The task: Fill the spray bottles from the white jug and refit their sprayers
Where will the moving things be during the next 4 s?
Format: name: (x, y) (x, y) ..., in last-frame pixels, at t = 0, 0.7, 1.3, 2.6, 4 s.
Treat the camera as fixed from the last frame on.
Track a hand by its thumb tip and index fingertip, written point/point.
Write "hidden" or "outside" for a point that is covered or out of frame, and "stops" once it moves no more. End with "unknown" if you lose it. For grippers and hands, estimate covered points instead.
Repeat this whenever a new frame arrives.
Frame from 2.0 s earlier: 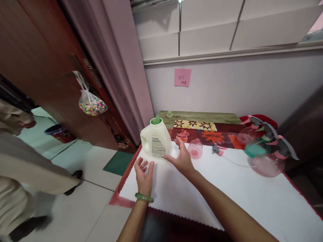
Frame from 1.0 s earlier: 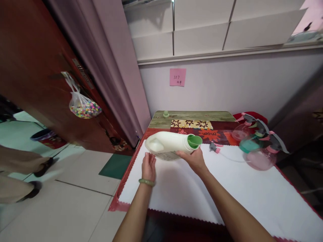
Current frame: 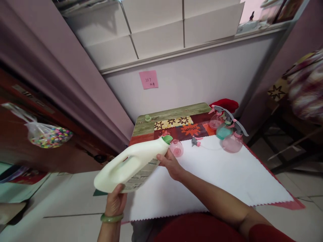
white plastic jug with green spout: (133, 167) (135, 166) (135, 163) (134, 162) (134, 159)
left hand: (121, 181)/(118, 169) (128, 176)/(120, 166) (128, 173)/(119, 161) (128, 168)/(119, 158) (127, 166)/(116, 156)
right hand: (157, 154)/(157, 147) (162, 153)/(163, 150) (163, 151)/(163, 148) (164, 150)/(163, 148) (164, 149)/(163, 147)

